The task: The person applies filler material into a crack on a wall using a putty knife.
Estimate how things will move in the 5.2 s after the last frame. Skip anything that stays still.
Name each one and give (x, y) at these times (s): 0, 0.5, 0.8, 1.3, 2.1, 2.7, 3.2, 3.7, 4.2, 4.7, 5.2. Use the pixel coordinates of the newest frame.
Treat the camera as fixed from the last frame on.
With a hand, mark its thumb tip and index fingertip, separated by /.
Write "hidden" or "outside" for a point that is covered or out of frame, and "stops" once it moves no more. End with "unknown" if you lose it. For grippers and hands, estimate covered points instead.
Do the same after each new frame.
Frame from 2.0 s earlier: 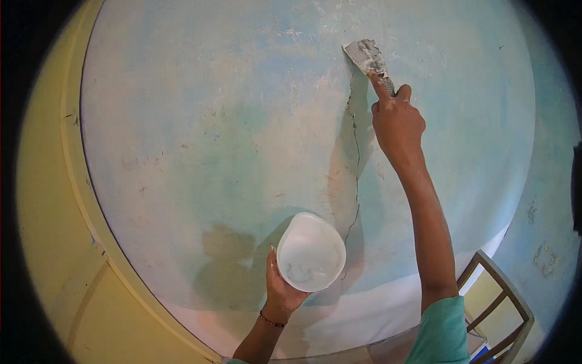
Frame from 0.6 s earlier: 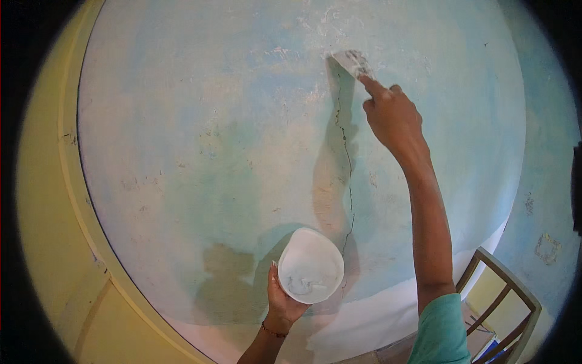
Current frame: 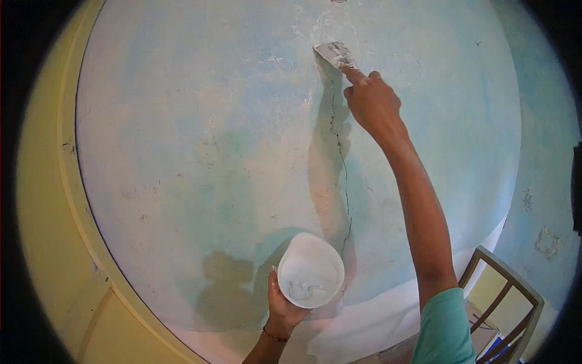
white plastic bowl of filler: (311, 270) (307, 272) (307, 274) (312, 271) (314, 269) (315, 271) (310, 273) (306, 276) (305, 276) (315, 264) (324, 243)
metal putty knife: (344, 63) (350, 64) (348, 83) (337, 88) (346, 56) (352, 63) (348, 79) (345, 85) (341, 79) (341, 74) (340, 80)
right hand: (352, 94)/(348, 71) (359, 95)/(355, 72) (361, 112)/(354, 89) (348, 121)/(342, 97) (360, 84)/(349, 64) (363, 92)/(355, 72) (360, 112)/(352, 89) (360, 110)/(351, 89) (353, 104)/(343, 85) (360, 90)/(355, 88) (361, 99)/(349, 84)

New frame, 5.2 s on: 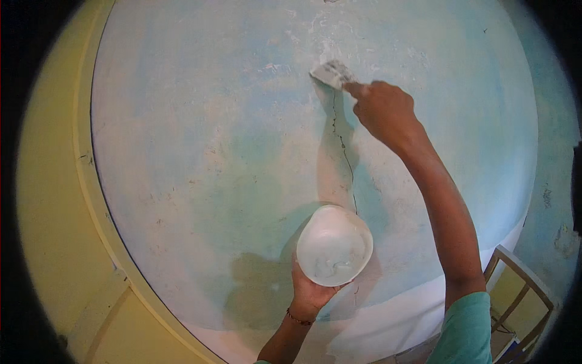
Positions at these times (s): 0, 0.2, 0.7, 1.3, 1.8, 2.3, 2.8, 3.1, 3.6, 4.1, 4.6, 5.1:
white plastic bowl of filler: (334, 246) (337, 247) (338, 250) (327, 261) (328, 263) (333, 265) (335, 274) (331, 277) (329, 277) (324, 282) (323, 287) (314, 294)
metal putty knife: (342, 80) (348, 75) (336, 81) (341, 69) (353, 64) (338, 61) (351, 98) (349, 43) (334, 55) (329, 47) (344, 97) (370, 108)
left hand: (299, 245)/(332, 232) (300, 247)/(334, 234) (300, 252)/(333, 238) (285, 265)/(317, 249) (287, 264)/(319, 249) (294, 265)/(323, 250) (295, 272)/(327, 258) (291, 274)/(323, 261) (291, 274)/(323, 260) (286, 275)/(319, 263) (288, 280)/(319, 268) (277, 287)/(309, 277)
right hand: (365, 98)/(352, 83) (374, 94)/(366, 90) (354, 106)/(353, 96) (360, 100)/(348, 77) (375, 94)/(362, 73) (360, 80)/(354, 75) (376, 115)/(363, 100) (365, 59)/(364, 57) (356, 58)/(353, 56) (350, 51)/(345, 49) (363, 107)/(362, 106) (396, 131)/(381, 111)

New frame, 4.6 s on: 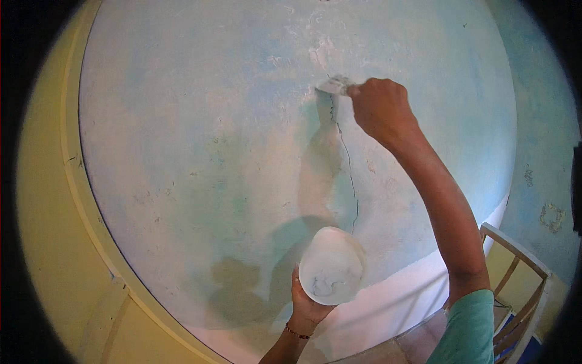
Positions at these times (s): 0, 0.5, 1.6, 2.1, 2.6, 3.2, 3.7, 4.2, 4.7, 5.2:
white plastic bowl of filler: (332, 267) (324, 275) (347, 242) (345, 245) (346, 246) (333, 254) (329, 260) (331, 256) stops
metal putty knife: (343, 87) (363, 97) (345, 69) (348, 74) (350, 67) (343, 84) (351, 106) (345, 81) (349, 101) (342, 87)
left hand: (297, 264)/(326, 249) (287, 272)/(317, 259) (317, 253)/(333, 234) (315, 255)/(330, 237) (317, 254)/(331, 237) (306, 260)/(325, 241) (294, 261)/(323, 245) (297, 260)/(324, 244) (296, 260)/(318, 246) (297, 260)/(317, 247)
right hand: (361, 96)/(359, 96) (387, 118)/(373, 100) (374, 73)/(354, 68) (379, 74)/(359, 71) (372, 85)/(354, 69) (363, 102)/(352, 88) (366, 129)/(360, 111) (359, 101)/(356, 90) (363, 126)/(358, 111) (356, 105)/(349, 94)

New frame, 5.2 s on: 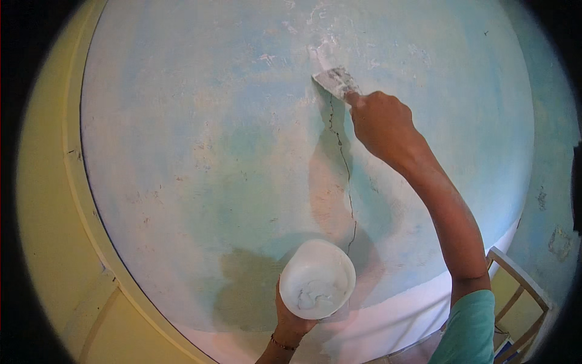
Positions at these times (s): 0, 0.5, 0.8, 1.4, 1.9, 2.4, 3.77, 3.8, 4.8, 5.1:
white plastic bowl of filler: (317, 279) (321, 282) (317, 284) (317, 282) (315, 285) (318, 289) (337, 273) (339, 272) (347, 273) (349, 275)
metal putty knife: (344, 88) (349, 89) (342, 106) (338, 26) (339, 72) (331, 33) (369, 94) (369, 93) (366, 98) (355, 73)
left hand: (283, 281)/(308, 268) (284, 281)/(315, 268) (281, 285)/(309, 272) (277, 281)/(306, 267) (276, 282)/(309, 268) (279, 284)/(312, 271) (300, 281)/(326, 263) (301, 281)/(328, 263) (309, 282)/(332, 263) (311, 282)/(337, 262)
right hand: (360, 110)/(352, 97) (365, 112)/(362, 100) (359, 130)/(357, 123) (360, 37)/(362, 37) (359, 86)/(365, 89) (345, 44)/(351, 49) (402, 108)/(379, 94) (402, 108)/(378, 95) (406, 110)/(377, 100) (390, 96)/(368, 78)

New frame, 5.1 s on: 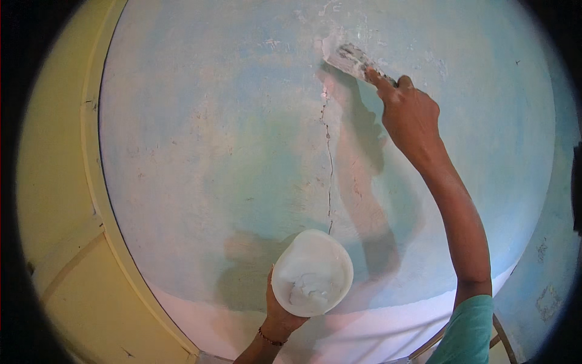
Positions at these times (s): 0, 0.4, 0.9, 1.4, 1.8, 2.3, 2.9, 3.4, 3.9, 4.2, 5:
white plastic bowl of filler: (312, 273) (302, 276) (288, 279) (287, 276) (274, 274) (275, 275) (282, 275) (273, 270) (278, 269) (281, 273) (276, 273)
metal putty knife: (360, 66) (350, 70) (352, 128) (350, 94) (336, 141) (344, 99) (344, 95) (354, 36) (336, 78) (347, 93) (332, 114)
left hand: (272, 269)/(304, 257) (266, 267)/(297, 258) (250, 266)/(287, 261) (249, 264)/(283, 259) (240, 265)/(275, 260) (242, 266)/(271, 260) (246, 265)/(282, 260) (236, 263)/(270, 256) (246, 262)/(278, 257) (249, 263)/(281, 260) (245, 263)/(276, 261)
right hand: (394, 96)/(374, 74) (371, 95)/(358, 71) (363, 167)/(357, 136) (360, 133)/(355, 103) (348, 179)/(350, 146) (347, 122)/(352, 116) (353, 129)/(354, 104) (367, 57)/(363, 52) (336, 105)/(342, 105) (361, 124)/(354, 105) (337, 145)/(340, 120)

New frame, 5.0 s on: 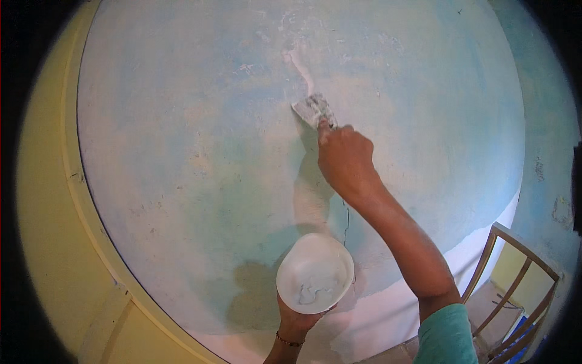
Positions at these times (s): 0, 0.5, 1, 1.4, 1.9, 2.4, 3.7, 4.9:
white plastic bowl of filler: (316, 274) (307, 276) (329, 262) (322, 239) (315, 252) (315, 256) (320, 259) (312, 258)
metal putty knife: (319, 116) (339, 117) (349, 131) (358, 168) (353, 199) (338, 199) (349, 216) (362, 233)
left hand: (284, 276)/(312, 263) (276, 280)/(302, 266) (299, 273)/(318, 253) (290, 254)/(304, 234) (276, 258)/(297, 238) (281, 268)/(303, 246) (281, 264)/(305, 246) (282, 272)/(300, 255)
right hand: (333, 142)/(327, 120) (375, 149)/(355, 125) (370, 153)/(361, 132) (382, 179)/(365, 171) (381, 192)/(371, 192) (360, 193)/(360, 189) (364, 201)/(359, 203) (376, 216)/(377, 220)

